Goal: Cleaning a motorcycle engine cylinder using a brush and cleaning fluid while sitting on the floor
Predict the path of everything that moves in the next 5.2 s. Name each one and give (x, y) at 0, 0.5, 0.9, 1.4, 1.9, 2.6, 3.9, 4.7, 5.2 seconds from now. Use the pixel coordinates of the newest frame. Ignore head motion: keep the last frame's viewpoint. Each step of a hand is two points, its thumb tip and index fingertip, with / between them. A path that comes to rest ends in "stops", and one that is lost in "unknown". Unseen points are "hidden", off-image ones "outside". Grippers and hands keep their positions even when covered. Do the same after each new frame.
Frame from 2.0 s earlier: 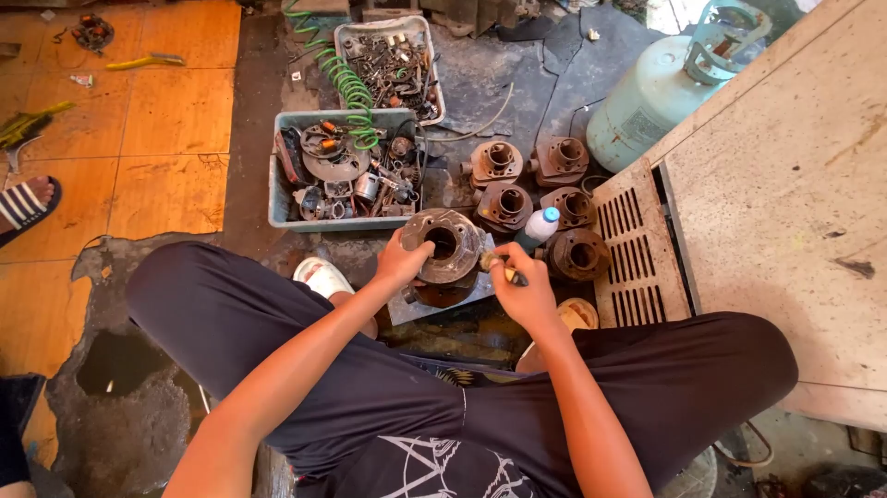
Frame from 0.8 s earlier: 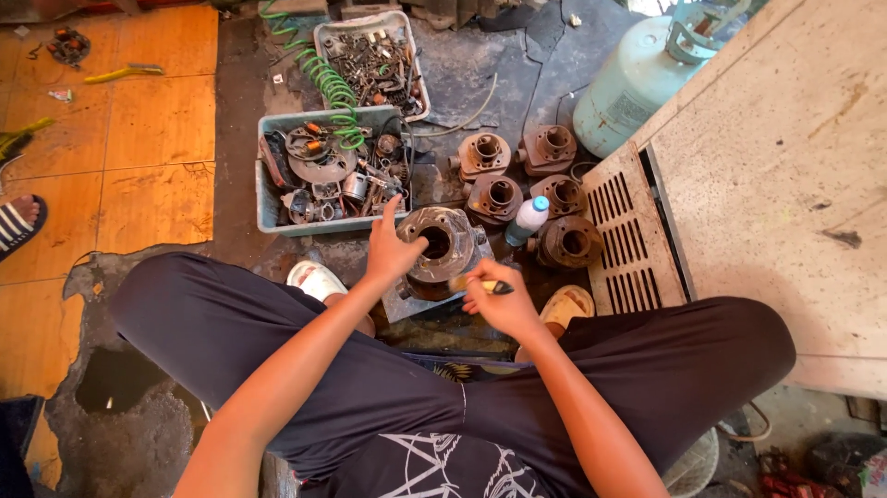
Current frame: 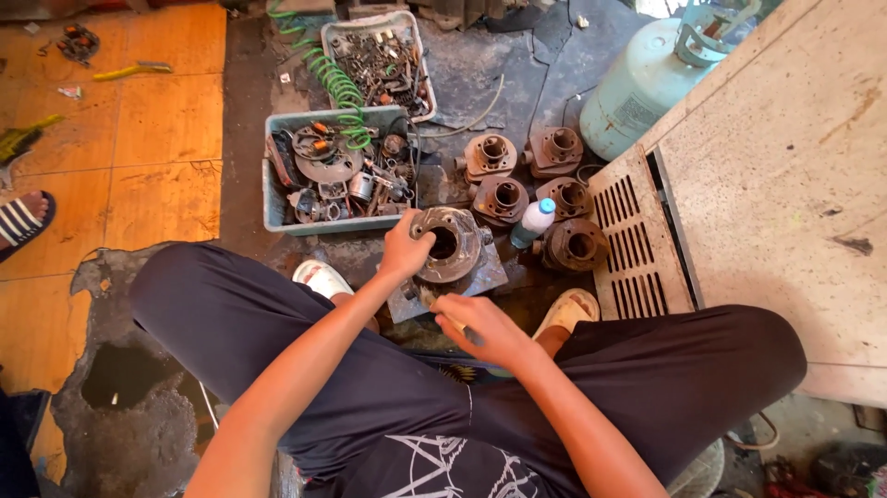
dark finned engine cylinder: (445, 246) (444, 245) (445, 247) (446, 247) (445, 243) (440, 234) (431, 231) stops
yellow-handled brush: (450, 318) (470, 305) (472, 295) (507, 276) (467, 306) (461, 300) (476, 277) (490, 261) (475, 274)
left hand: (429, 236)/(425, 214) (430, 240)/(410, 216) (437, 238)/(421, 217) (435, 243)/(421, 229) (434, 241)/(420, 229) (429, 230)/(410, 225) stops
right hand: (442, 315)/(438, 321) (456, 306)/(456, 298) (461, 300)/(461, 292) (499, 272)/(493, 268) (458, 296)/(454, 306) (452, 305)/(455, 305) (465, 268)/(464, 274) (482, 254)/(482, 251) (464, 273)/(461, 268)

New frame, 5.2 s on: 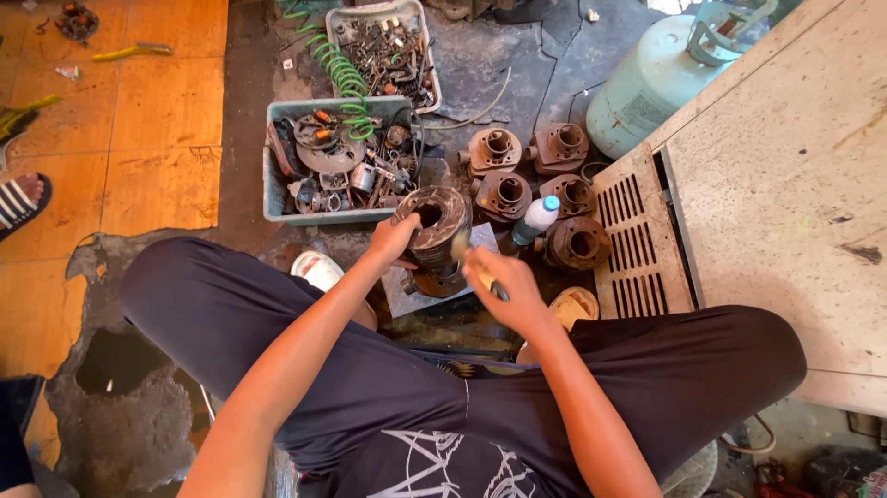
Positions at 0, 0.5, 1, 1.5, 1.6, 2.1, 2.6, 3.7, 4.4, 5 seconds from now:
yellow-handled brush: (480, 271) (507, 247) (516, 234) (521, 224) (517, 232) (523, 223) (486, 258) (461, 285) (487, 260) (493, 253)
right hand: (468, 270)/(465, 265) (500, 243)/(493, 243) (510, 230)/(501, 229) (516, 220)/(509, 215) (509, 227)/(501, 226) (515, 217)/(510, 216) (476, 252)/(474, 262) (446, 285)/(447, 275) (473, 256)/(470, 252) (483, 252)/(477, 245)

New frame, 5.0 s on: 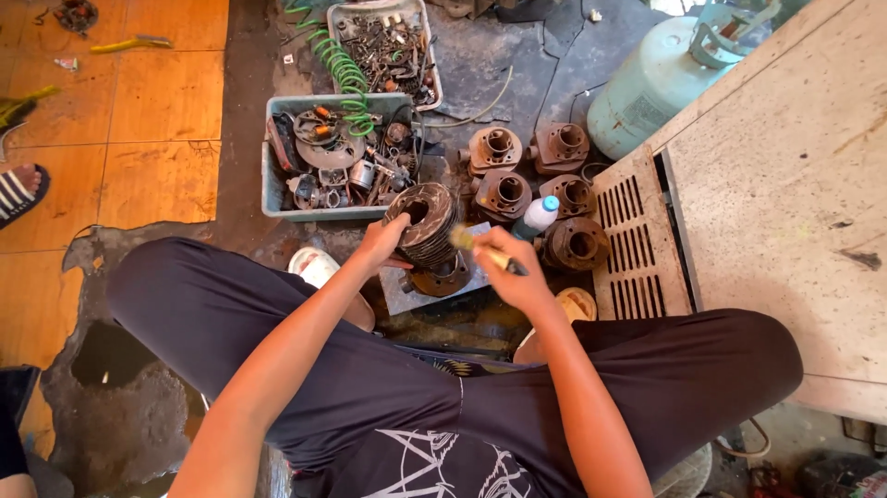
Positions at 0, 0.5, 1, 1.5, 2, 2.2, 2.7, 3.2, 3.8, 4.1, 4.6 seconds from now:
dark finned engine cylinder: (423, 224) (430, 229) (434, 235) (434, 232) (421, 226) (420, 224) (418, 221) (420, 223) (447, 238) (449, 238) (453, 249)
yellow-handled brush: (489, 253) (504, 238) (503, 249) (496, 251) (476, 264) (484, 254) (458, 271) (441, 299) (492, 257) (494, 256) (504, 256)
left hand: (411, 219)/(395, 221) (424, 222)/(412, 215) (427, 229)/(413, 217) (423, 232)/(418, 223) (407, 223)/(391, 226) (405, 224)/(389, 227) (406, 217)/(392, 227) (405, 221)/(395, 234) (439, 239)/(411, 229) (438, 228)/(410, 230) (447, 246)/(419, 216)
right hand: (479, 251)/(473, 244) (491, 230)/(490, 228) (494, 244)/(488, 247) (489, 246)/(486, 248) (461, 260)/(459, 257) (470, 247)/(467, 246) (445, 271)/(448, 268) (430, 304)/(431, 303) (470, 244)/(481, 236) (474, 244)/(485, 230) (481, 244)/(482, 233)

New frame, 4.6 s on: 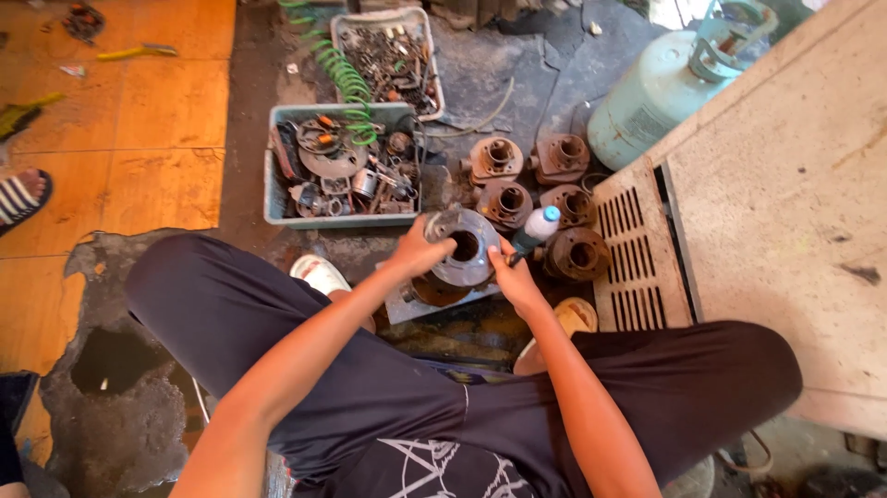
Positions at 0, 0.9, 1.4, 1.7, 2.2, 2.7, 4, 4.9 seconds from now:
dark finned engine cylinder: (462, 249) (451, 253) (459, 273) (457, 259) (452, 253) (457, 252) stops
yellow-handled brush: (513, 257) (503, 235) (500, 243) (494, 234) (484, 239) (493, 239) (518, 246) (519, 239)
left hand: (456, 246)/(427, 216) (446, 247)/(419, 256) (455, 260)/(435, 277) (446, 241)/(443, 273) (436, 232)/(436, 261) (434, 285)/(438, 221) (451, 285)/(445, 236) (454, 286)/(447, 236)
right hand: (490, 245)/(491, 234) (487, 224)/(482, 224) (484, 235)/(483, 242) (478, 224)/(480, 227) (475, 228)/(482, 216) (478, 232)/(484, 219) (520, 238)/(510, 241) (507, 230)/(499, 230)

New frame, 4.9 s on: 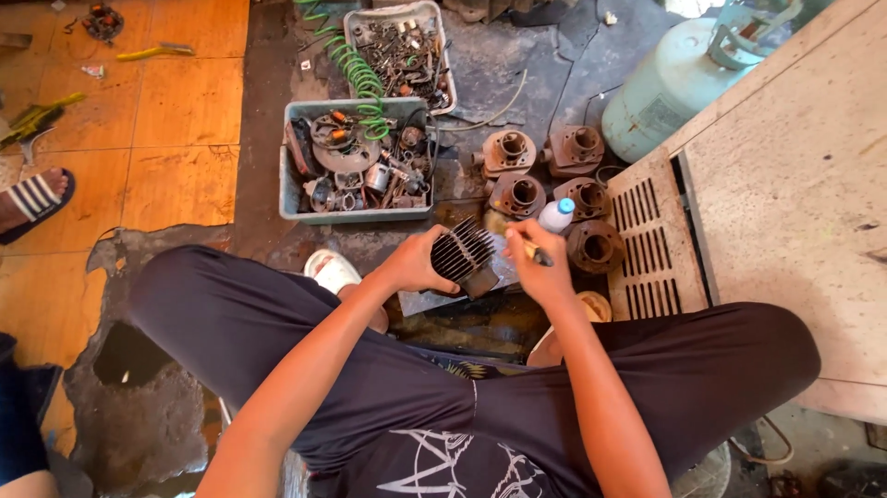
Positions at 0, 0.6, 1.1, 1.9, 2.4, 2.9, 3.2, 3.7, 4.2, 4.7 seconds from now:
yellow-handled brush: (523, 242) (499, 249) (527, 235) (458, 301) (458, 296) (483, 279) (443, 303) (459, 286) (447, 289) (420, 320)
left hand: (458, 289)/(451, 238) (463, 294)/(449, 237) (470, 287)/(449, 233) (452, 239)/(448, 252) (458, 234)/(454, 240) (467, 227)/(462, 232) stops
right hand: (511, 233)/(503, 233) (495, 236)/(489, 248) (525, 224)/(517, 232) (449, 296)/(452, 305) (446, 295)/(453, 298) (472, 271)/(469, 274) (432, 296)/(436, 298) (445, 274)/(449, 277) (438, 283)/(441, 289) (416, 310)/(418, 298)

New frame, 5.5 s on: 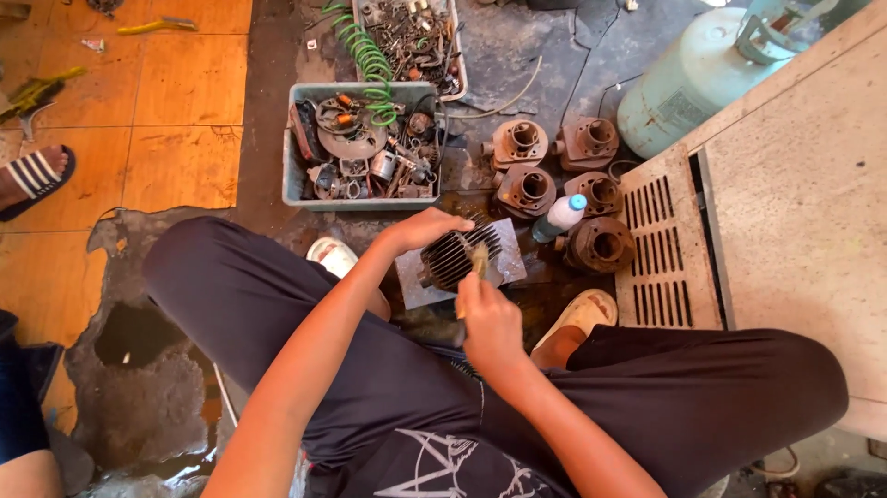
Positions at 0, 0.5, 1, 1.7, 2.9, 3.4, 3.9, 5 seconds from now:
yellow-handled brush: (470, 282) (475, 286) (470, 274) (526, 234) (536, 225) (530, 220) (439, 341) (433, 303)
left hand: (471, 224)/(461, 226) (474, 225)/(462, 227) (472, 225)/(461, 228) (474, 220)/(463, 226) (476, 218)/(462, 222) (467, 217)/(464, 235) (464, 216)/(440, 241) (466, 214)/(439, 240)
right hand: (460, 303)/(470, 283) (461, 285)/(470, 286) (466, 288)/(466, 279) (521, 221)/(519, 233) (531, 213)/(524, 225) (532, 209)/(523, 212) (433, 332)/(433, 322) (438, 310)/(435, 300)

